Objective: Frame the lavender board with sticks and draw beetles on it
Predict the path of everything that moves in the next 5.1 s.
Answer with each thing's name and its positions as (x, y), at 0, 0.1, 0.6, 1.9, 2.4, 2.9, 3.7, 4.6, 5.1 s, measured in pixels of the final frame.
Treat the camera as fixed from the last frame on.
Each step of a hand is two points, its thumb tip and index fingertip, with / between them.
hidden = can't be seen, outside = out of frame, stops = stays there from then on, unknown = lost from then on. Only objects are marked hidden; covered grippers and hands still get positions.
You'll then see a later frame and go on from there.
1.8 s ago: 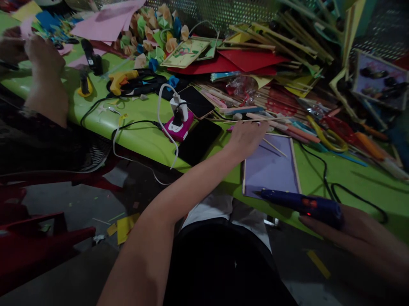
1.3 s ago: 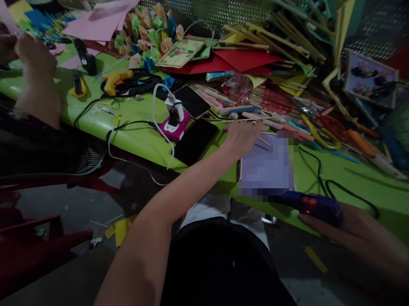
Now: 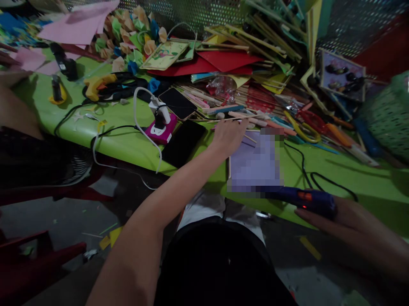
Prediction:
blue hot glue gun: (308, 200) (308, 200) (311, 201) (322, 205) (319, 204) (323, 203) (330, 203) (333, 205) (349, 208)
right hand: (294, 211)/(298, 214) (295, 211)/(297, 212) (297, 211)/(299, 211) (307, 214)/(307, 214) (307, 213)/(308, 214) unknown

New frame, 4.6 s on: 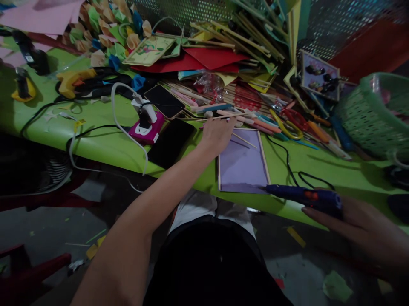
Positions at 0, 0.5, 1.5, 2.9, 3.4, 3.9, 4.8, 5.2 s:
blue hot glue gun: (314, 198) (328, 200) (323, 199) (285, 195) (268, 192) (285, 194) (382, 169) (346, 165)
right hand: (302, 204)/(305, 206) (315, 205)/(320, 212) (313, 207)/(312, 205) (275, 203)/(274, 199) (257, 200)/(261, 200) (274, 203)/(273, 198) (367, 174)/(364, 188) (351, 169)/(341, 174)

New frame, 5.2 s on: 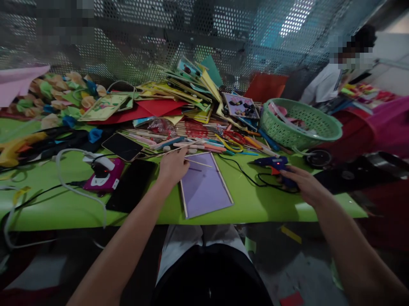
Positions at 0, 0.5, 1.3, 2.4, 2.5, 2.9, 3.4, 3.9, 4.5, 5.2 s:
thin wooden stick: (199, 163) (215, 170) (209, 207) (209, 207) (211, 207) stops
left hand: (185, 160)/(187, 154) (199, 168)/(200, 159) (179, 201)/(182, 197) (189, 211)/(190, 212) (189, 211)/(190, 212) (189, 210)/(190, 209) (190, 222)/(198, 210) (191, 224)/(198, 212) (191, 221)/(199, 211) (188, 226)/(193, 213)
right hand: (281, 168)/(279, 172) (253, 175)/(246, 171) (228, 201)/(223, 204) (225, 202)/(220, 203) (229, 199)/(224, 201) (244, 200)/(237, 199) (239, 209)/(228, 202) (238, 209)/(227, 203) (237, 210)/(225, 203) (242, 209)/(232, 201)

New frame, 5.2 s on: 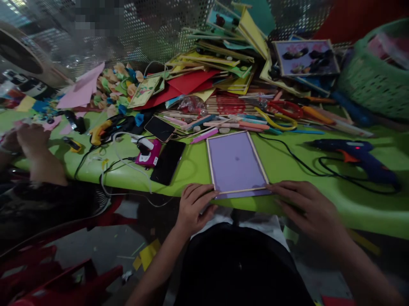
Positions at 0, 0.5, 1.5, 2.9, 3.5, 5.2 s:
lavender board with stick frame: (236, 163) (236, 163) (236, 163) (233, 167) (241, 177) (244, 173)
thin wooden stick: (242, 191) (240, 189) (244, 185) (295, 164) stops
left hand: (214, 204)/(219, 194) (213, 202)/(220, 194) (218, 204)/(223, 194) (219, 144)/(221, 137) (205, 161)/(208, 154) unknown
right hand: (280, 198)/(267, 187) (278, 199)/(264, 190) (277, 198)/(264, 188) (273, 197)/(262, 183) (293, 194)/(286, 183) (289, 189)/(283, 170)

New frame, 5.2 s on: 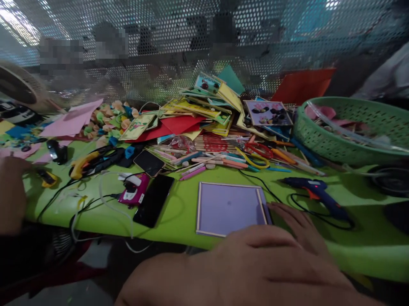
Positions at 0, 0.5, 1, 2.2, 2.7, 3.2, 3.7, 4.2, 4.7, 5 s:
blue hot glue gun: (316, 190) (316, 190) (316, 190) (329, 181) (322, 184) stops
lavender board with stick frame: (231, 209) (231, 209) (231, 209) (243, 210) (242, 211) (249, 217) (249, 217) (249, 217) (249, 218) (252, 211)
right hand: (274, 227)/(266, 207) (273, 224)/(267, 205) (275, 225)/(268, 206) (335, 193)/(334, 179) (288, 190)/(288, 192) (275, 184)/(278, 185) (270, 169)/(270, 171) (271, 174)/(268, 174) (246, 166)/(246, 164) (245, 163)/(246, 165)

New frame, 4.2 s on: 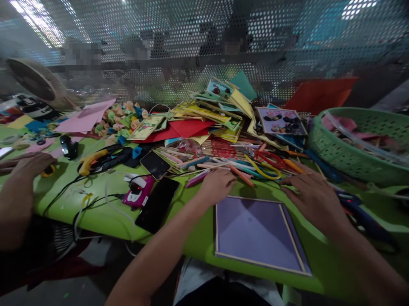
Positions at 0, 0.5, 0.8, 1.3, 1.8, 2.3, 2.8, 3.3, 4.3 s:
lavender board with stick frame: (258, 232) (257, 232) (261, 225) stops
teal marker pen: hidden hidden hidden hidden hidden (267, 182) (273, 183) (272, 183) (257, 178)
left hand: (234, 182)/(237, 182) (233, 195)/(232, 189) (233, 193)/(234, 191) (236, 192)/(235, 191) (233, 187)/(236, 186) (241, 188)/(239, 187) (249, 194)/(243, 190) (249, 194)/(242, 193) (194, 162)/(195, 161)
right hand: (283, 186)/(280, 186) (256, 175)/(255, 173) (255, 172)/(256, 174) (252, 173)/(254, 174) (255, 172)/(256, 170) (257, 185)/(257, 181) (258, 183)/(253, 184) (261, 181)/(259, 184) (258, 180)/(257, 178)

